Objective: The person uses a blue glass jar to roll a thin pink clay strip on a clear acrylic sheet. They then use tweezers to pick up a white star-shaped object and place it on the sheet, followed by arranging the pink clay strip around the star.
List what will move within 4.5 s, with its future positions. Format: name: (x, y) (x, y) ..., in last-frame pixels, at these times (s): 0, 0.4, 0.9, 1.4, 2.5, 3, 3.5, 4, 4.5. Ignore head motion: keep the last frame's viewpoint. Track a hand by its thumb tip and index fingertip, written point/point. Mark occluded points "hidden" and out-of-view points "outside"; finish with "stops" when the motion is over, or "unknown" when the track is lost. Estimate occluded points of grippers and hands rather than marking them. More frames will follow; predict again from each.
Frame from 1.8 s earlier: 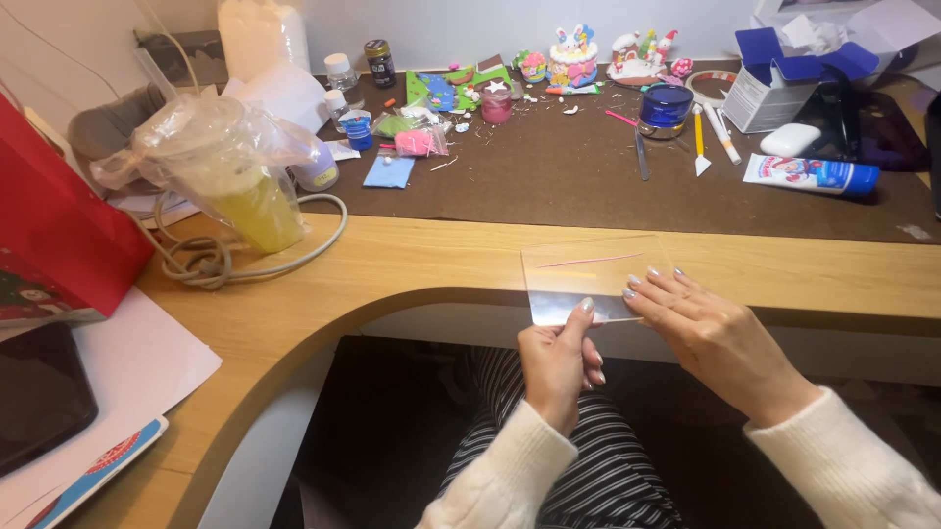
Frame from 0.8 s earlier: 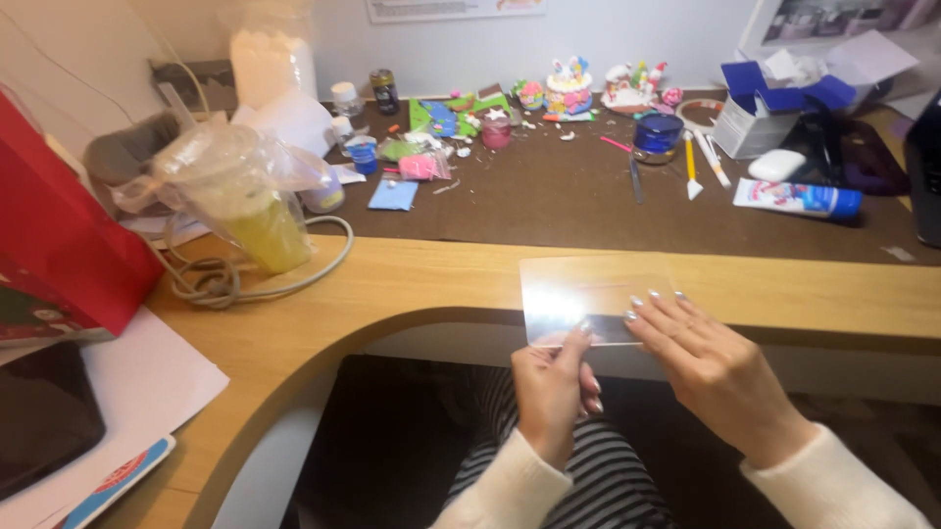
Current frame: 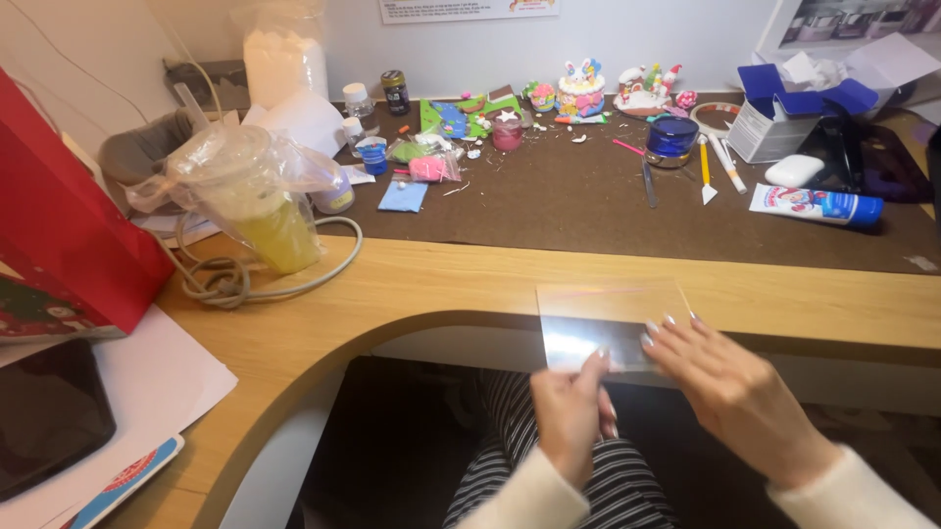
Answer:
clear acrylic sheet: (613, 326) (610, 324) (603, 312) (608, 332) (602, 322) (597, 321) (596, 304) (571, 264) (409, 265)
left hand: (607, 349)/(628, 374) (606, 348)/(611, 404) (591, 323)/(611, 346) (602, 352)/(608, 391) (593, 341)/(596, 398) (586, 339)/(594, 394) (589, 324)/(606, 349) (534, 268)/(562, 264) (394, 287)/(415, 296)
right hand: (672, 366)/(646, 346) (682, 360)/(645, 344) (669, 339)/(635, 324) (672, 363)/(642, 350) (667, 354)/(633, 339) (667, 349)/(628, 334) (654, 337)/(628, 321) (757, 303)/(775, 253) (797, 233)/(803, 214)

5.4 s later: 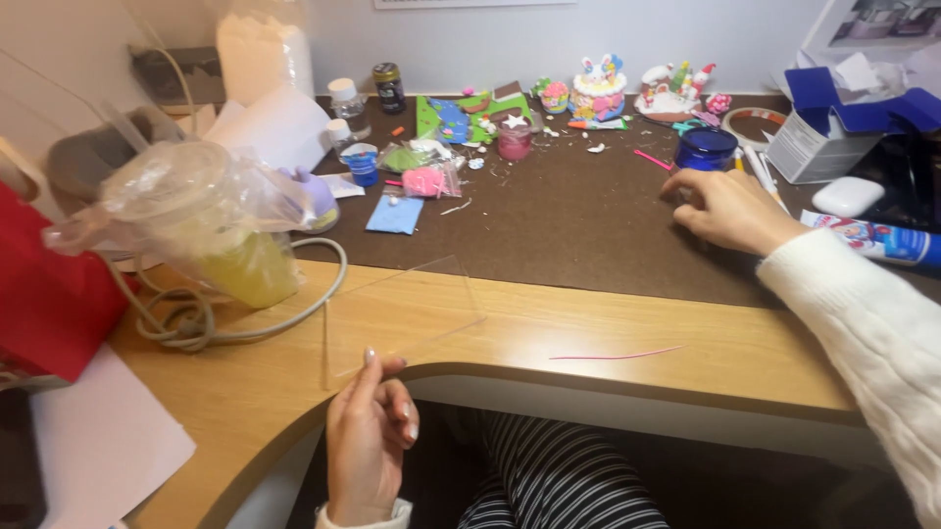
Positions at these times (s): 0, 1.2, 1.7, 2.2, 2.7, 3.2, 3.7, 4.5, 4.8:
clear acrylic sheet: (400, 319) (413, 314) (413, 314) (413, 314) (413, 314) (413, 314) (413, 314) (441, 299) (546, 245)
thin pink clay strip: (615, 357) (615, 357) (615, 357) (615, 357) (505, 313) (375, 261) (436, 294) (459, 270) (565, 231)
metal tweezers: hidden (760, 369) (752, 296) (756, 296) (792, 267) (776, 199) (752, 205) (809, 226) (850, 214)
left hand: (370, 350)/(403, 365) (689, 418)/(685, 414) (641, 427)/(634, 424) (638, 402)/(634, 389) (679, 336)/(669, 342) (400, 219)/(403, 225) (447, 271)/(451, 267) (458, 333)/(446, 214) (557, 287)/(570, 182)
right hand: (684, 212)/(664, 196) (719, 405)/(699, 391) (722, 316)/(710, 323) (726, 315)/(714, 328) (751, 286)/(739, 285) (741, 211)/(726, 207) (719, 222)/(702, 218) (793, 233)/(773, 228) (821, 225)/(798, 221)

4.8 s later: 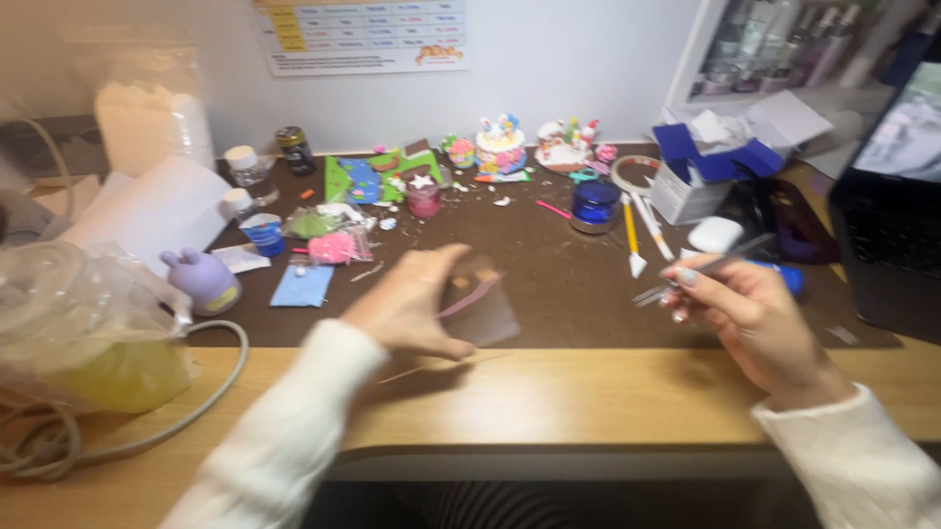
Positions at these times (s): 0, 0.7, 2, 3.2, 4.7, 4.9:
clear acrylic sheet: (448, 316) (469, 305) (469, 305) (465, 271) (429, 227) (412, 228)
thin pink clay strip: (465, 301) (437, 229) stops
metal tweezers: (703, 270) (598, 183) (610, 177) (493, 241) (568, 235) (564, 230)
white clay star: (422, 182) (422, 182) (430, 165) (451, 255) (426, 271) (426, 271)
left hand: (465, 356)/(467, 250) (407, 160)/(408, 153) (427, 160)/(432, 149) (458, 255)/(462, 235) (431, 314)/(430, 243) (413, 315)/(418, 246)
right hand: (684, 279)/(667, 275) (582, 191)/(572, 193) (581, 181)/(571, 172) (490, 315)/(481, 235) (559, 233)/(554, 248) (560, 228)/(554, 245)

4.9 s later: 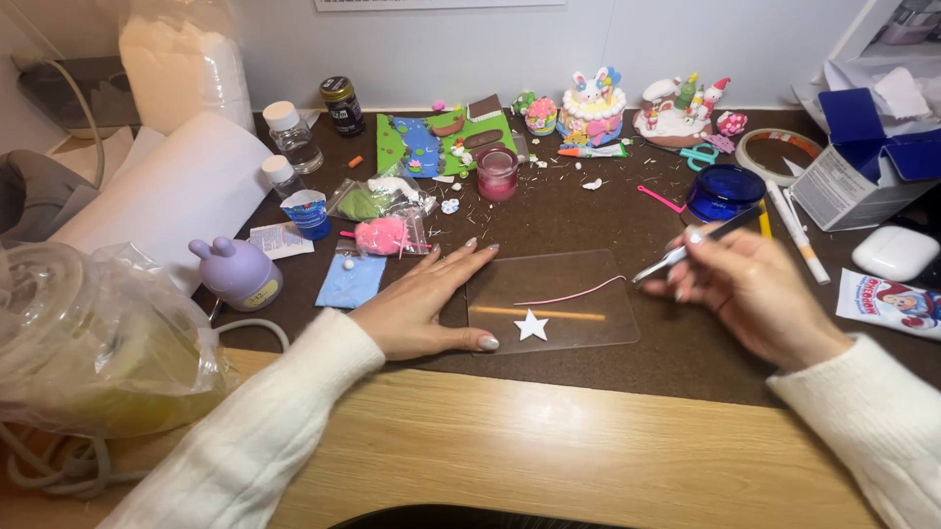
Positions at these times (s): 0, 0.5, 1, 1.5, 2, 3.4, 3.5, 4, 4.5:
thin pink clay strip: (573, 295) (573, 295) (573, 295) (573, 295) (603, 284) (567, 298) (567, 298) (596, 287) (593, 287)
metal tweezers: (695, 244) (706, 248) (707, 247) (718, 243) (701, 242) (670, 259) (670, 259) (680, 250) (697, 235)
left hand: (492, 346)/(497, 250) (493, 348)/(497, 251) (569, 309)/(576, 261) (580, 286)/(583, 259) (607, 273)/(607, 269) (405, 224)/(401, 221) (401, 220)/(400, 213) (573, 306)/(569, 292) (567, 305)/(551, 287)
right hand: (690, 240)/(677, 261) (675, 256)/(680, 257) (676, 253)/(682, 257) (684, 248)/(689, 251) (672, 247)/(672, 247) (626, 278)/(628, 277) (624, 277)/(621, 274) (634, 265)/(633, 260) (658, 242)/(662, 244)

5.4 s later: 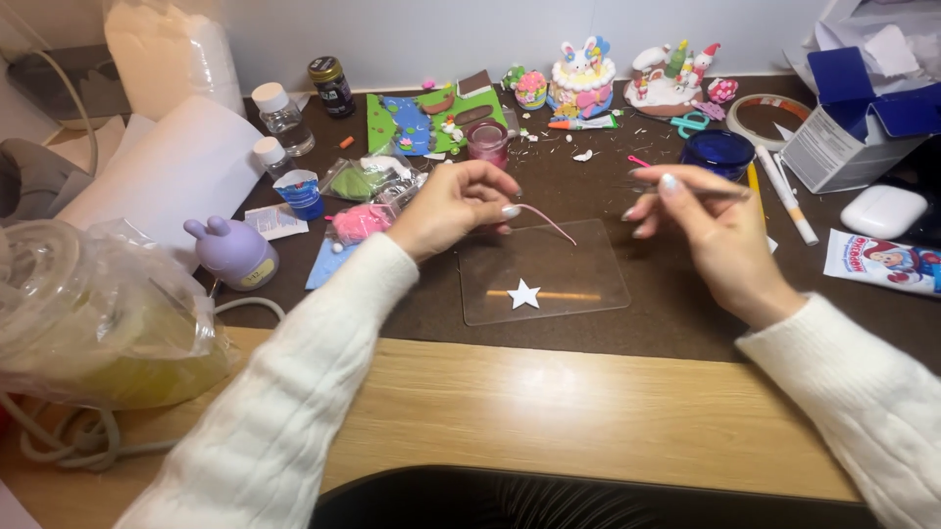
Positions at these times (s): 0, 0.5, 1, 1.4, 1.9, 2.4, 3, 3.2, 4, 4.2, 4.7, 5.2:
clear acrylic sheet: (541, 273) (542, 273) (551, 264) (559, 257) stops
thin pink clay strip: (544, 217) (523, 237) (539, 215) (539, 215) (539, 215) (539, 215) (539, 215) (539, 215) (560, 206) (565, 206) (572, 205) (573, 197)
metal tweezers: (694, 188) (599, 249) (659, 202) (603, 205) (586, 211) (649, 163) (673, 151) (671, 153) (687, 193) (669, 199) stops
white clay star: (523, 295) (523, 295) (523, 295) (523, 295) (529, 266) (558, 249) (550, 248) stops
left hand: (516, 213)/(514, 195) (476, 240)/(489, 217) (517, 341)/(523, 230) (527, 311)/(523, 205) (532, 291)/(534, 240) (563, 253)/(546, 254) (475, 194)/(484, 188) (467, 208)/(479, 202) (494, 208)/(492, 206) (493, 206)/(492, 205) (502, 214)/(501, 212) (499, 200)/(500, 200)
right hand: (663, 180)/(636, 176) (583, 319)/(578, 233) (649, 190)/(619, 190) (587, 215)/(581, 221) (571, 221)/(568, 232) (642, 166)/(638, 178) (665, 151)/(652, 163) (661, 155)/(655, 169) (666, 188)/(676, 214) (665, 210)/(691, 239) (668, 214)/(693, 233) (668, 212)/(690, 225)

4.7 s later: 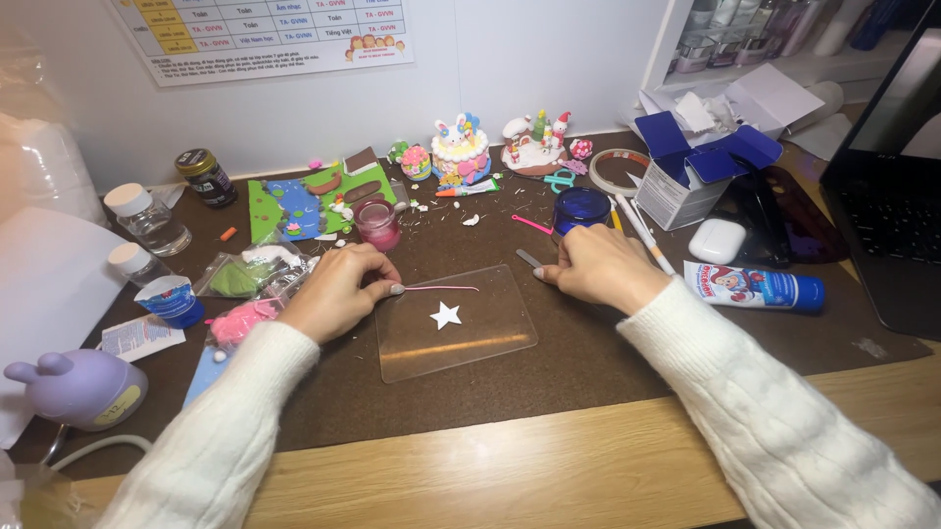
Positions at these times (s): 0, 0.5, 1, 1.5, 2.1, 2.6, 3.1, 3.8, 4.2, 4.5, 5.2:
thin pink clay strip: (440, 287) (435, 284) (436, 281) (386, 321) (403, 302) (410, 305) stops
metal tweezers: (532, 263) (531, 261) hidden hidden (534, 303) stops
left hand: (394, 288)/(394, 285) (387, 276)/(389, 275) (416, 254)/(420, 251) (410, 271)/(413, 267) (414, 276)/(418, 274) (423, 299)/(427, 298) (421, 302)/(423, 304) (412, 306)/(419, 300) (431, 331)/(432, 312) stops
right hand: (545, 267)/(569, 282) (545, 266)/(566, 275) (483, 239)/(465, 224) (465, 290)/(455, 265) (459, 306)/(445, 291) (460, 293)/(450, 289) (461, 293)/(449, 290) (462, 296)/(448, 293) (458, 290)/(446, 286) (459, 291)/(447, 289) (461, 301)/(447, 296)

